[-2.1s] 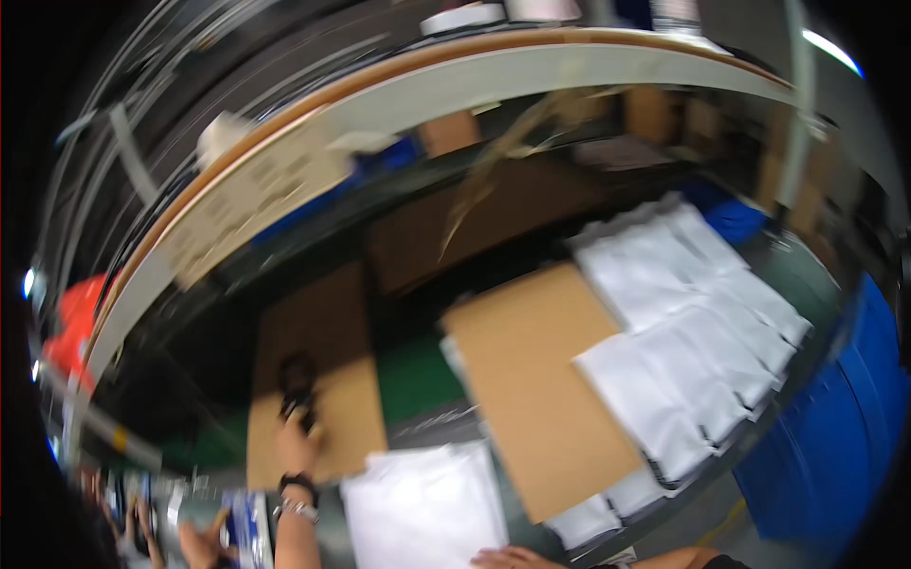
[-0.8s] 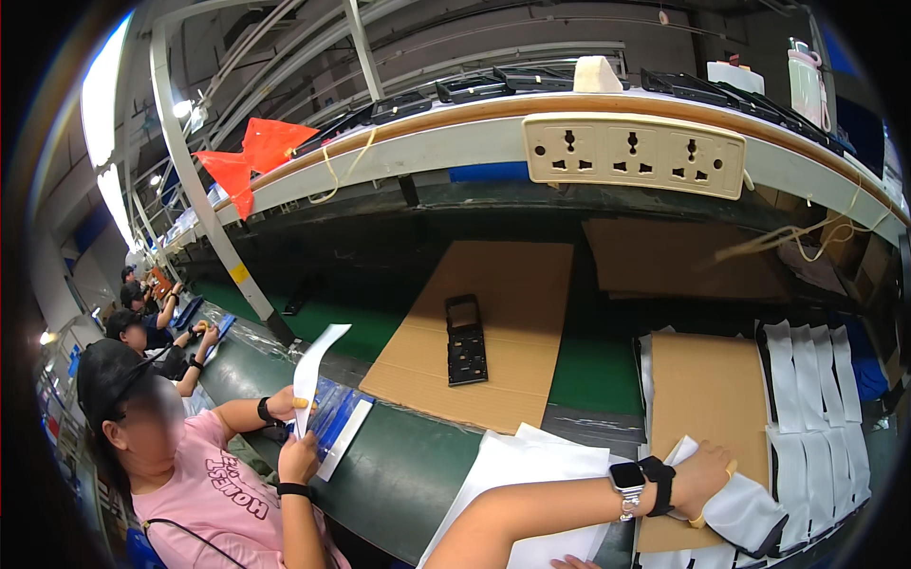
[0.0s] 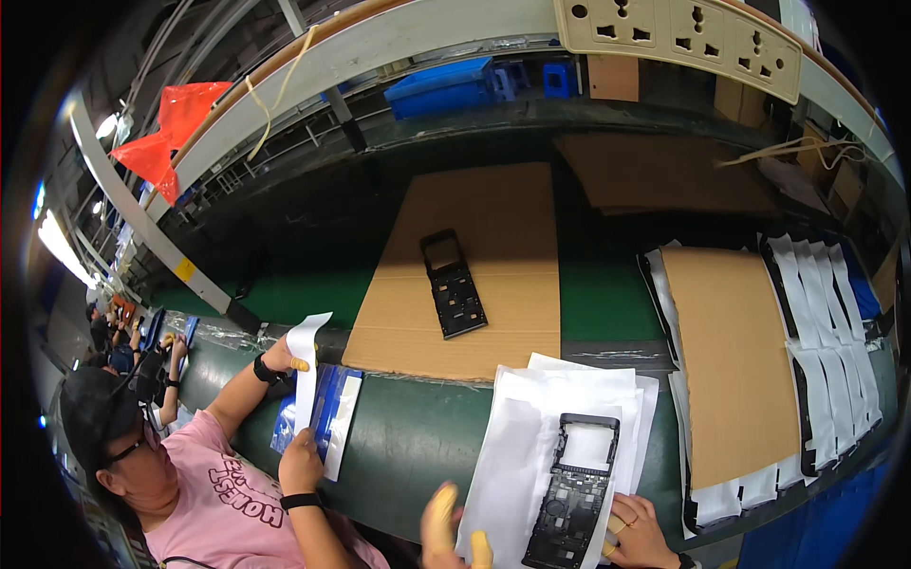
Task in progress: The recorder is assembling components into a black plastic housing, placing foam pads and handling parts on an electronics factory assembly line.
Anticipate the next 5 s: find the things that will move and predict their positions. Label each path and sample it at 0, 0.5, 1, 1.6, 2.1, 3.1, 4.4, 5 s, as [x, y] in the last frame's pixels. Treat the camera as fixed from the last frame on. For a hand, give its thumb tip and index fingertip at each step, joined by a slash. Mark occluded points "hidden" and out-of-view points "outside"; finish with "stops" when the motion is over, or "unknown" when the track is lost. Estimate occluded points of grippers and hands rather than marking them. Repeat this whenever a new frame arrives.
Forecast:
black plastic housing: [574, 492] [564, 494] [551, 469] [484, 467] [475, 425] [534, 311] [493, 282] [493, 282]
left hand: [474, 534]/[449, 501] [587, 558]/[553, 514] [553, 542]/[525, 486] [403, 543]/[493, 489] [404, 483]/[489, 413] [579, 383]/[530, 325] [770, 396]/[772, 393] [775, 397]/[796, 381]
right hand: [604, 538]/[599, 513] [590, 548]/[593, 521] [592, 540]/[589, 515] [609, 534]/[603, 510] [606, 531]/[598, 508] [644, 491]/[624, 477] [576, 536]/[568, 510] unknown

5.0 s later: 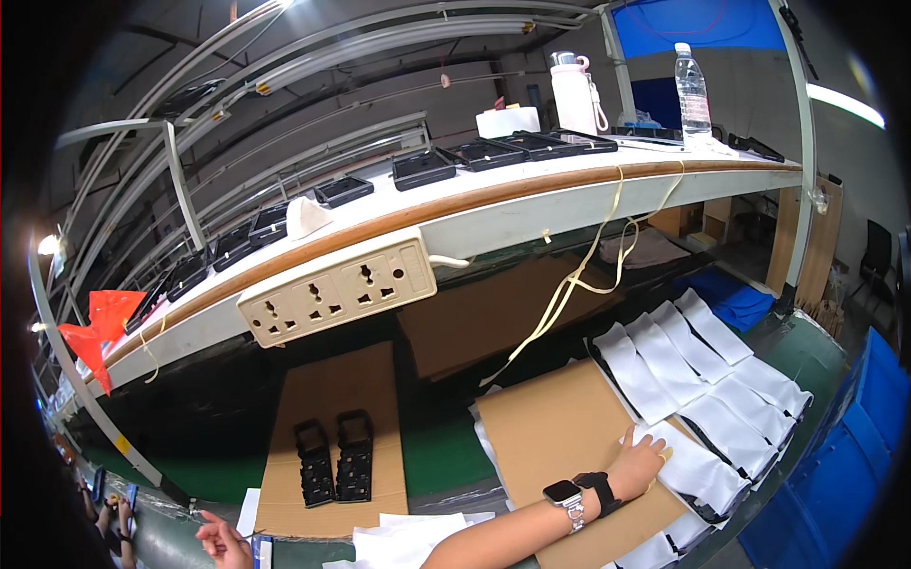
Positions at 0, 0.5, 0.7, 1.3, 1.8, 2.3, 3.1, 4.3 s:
black plastic housing: [703, 509] [678, 486] [540, 505] outside outside outside outside [352, 564]
white foam sheet: [692, 467] [620, 516] [512, 526] outside outside stops
left hand: [646, 474]/[668, 448] [573, 555]/[594, 501] outside/[483, 532] outside outside outside outside outside/[356, 550]

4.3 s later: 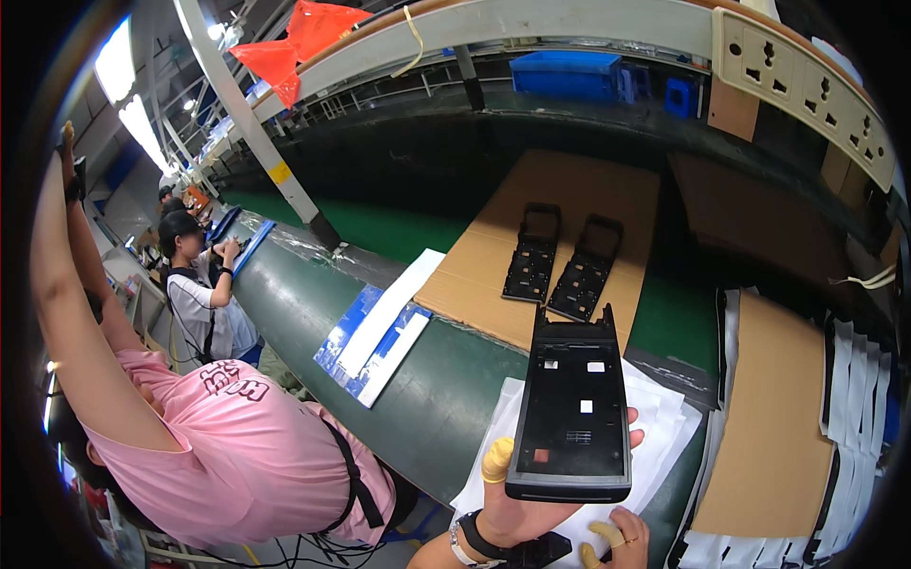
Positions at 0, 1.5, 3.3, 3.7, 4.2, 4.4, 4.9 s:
black plastic housing: [572, 405] [576, 421] [613, 430] [608, 421] stops
left hand: [490, 434]/[595, 392] [523, 426]/[609, 404] [567, 423]/[631, 410] [551, 418]/[625, 409] [578, 416]/[633, 419] [573, 417]/[633, 422] [570, 421]/[633, 423]
right hand: [586, 547]/[598, 525] [586, 549]/[596, 527] outside [593, 510]/[608, 480] [589, 504]/[587, 490] [580, 503]/[588, 488] [591, 505]/[618, 482]

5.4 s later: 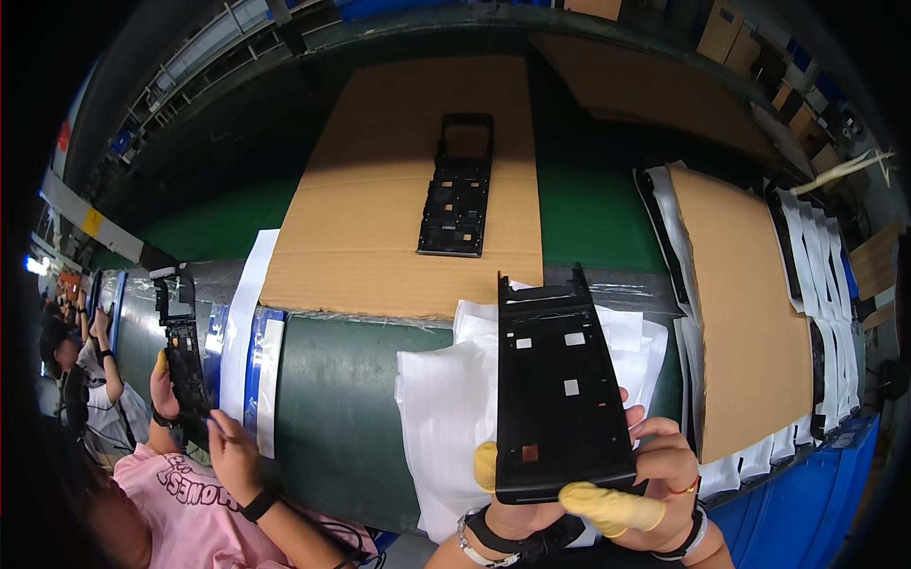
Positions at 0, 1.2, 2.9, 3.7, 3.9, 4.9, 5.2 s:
left hand: [520, 428]/[596, 378] [523, 408]/[603, 385] [535, 416]/[611, 388] [543, 421]/[617, 386] [523, 400]/[605, 386] [515, 403]/[613, 390] [531, 412]/[600, 376]
right hand: [571, 509]/[579, 505] [574, 522]/[588, 503] [594, 516]/[615, 499] [586, 523]/[620, 479] [580, 504]/[632, 484] [584, 507]/[633, 492] [582, 505]/[613, 483]

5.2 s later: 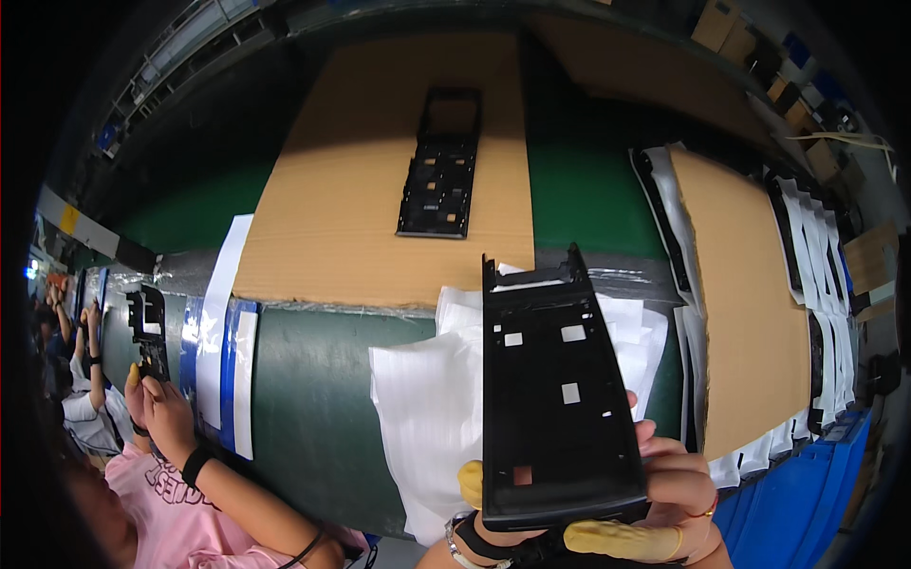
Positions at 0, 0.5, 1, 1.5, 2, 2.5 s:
black plastic housing: [557, 393] [573, 333] [503, 295] [478, 282] [539, 390] [527, 377]
left hand: [525, 435]/[599, 381] [169, 423]/[175, 397] [185, 366]/[182, 356] [172, 236]/[186, 220] [462, 451]/[556, 391] [391, 180]/[387, 176]

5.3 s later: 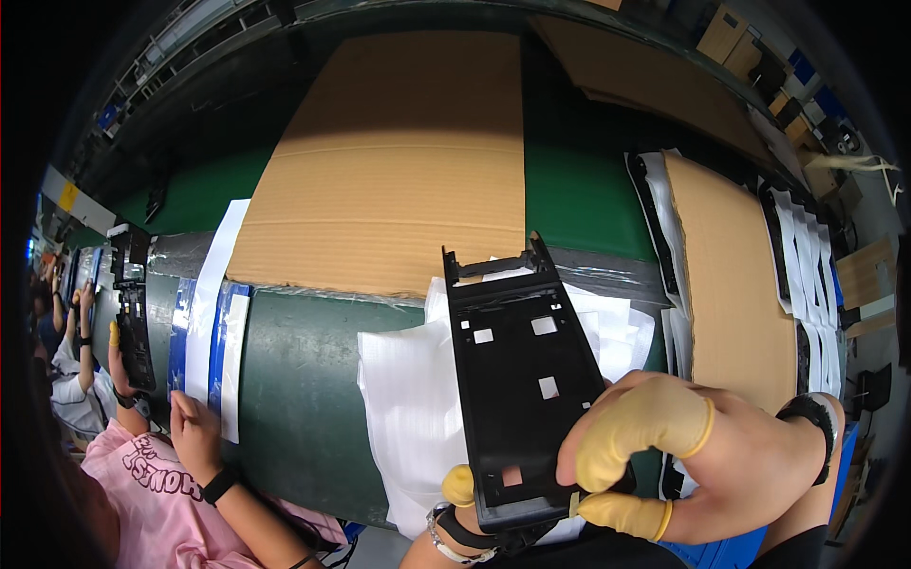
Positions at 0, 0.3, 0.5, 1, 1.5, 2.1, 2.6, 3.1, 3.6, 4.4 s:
black plastic housing: [527, 387] [516, 383] [514, 380] [532, 380] [520, 387] [555, 325] hidden hidden hidden hidden
small piece of yellow tape: [574, 504] [563, 503] [569, 497] [563, 493] [540, 495] [600, 445] [746, 98] hidden hidden hidden
left hand: [513, 398]/[527, 327] [541, 434]/[558, 358] [530, 451]/[563, 361] [527, 402]/[564, 341] [442, 447]/[545, 355] [522, 430]/[580, 345] unknown
right hand: [584, 523]/[593, 486] [586, 520]/[590, 507] [582, 522]/[576, 498] [580, 518]/[571, 482] [599, 552]/[589, 541] [549, 534]/[537, 492] unknown

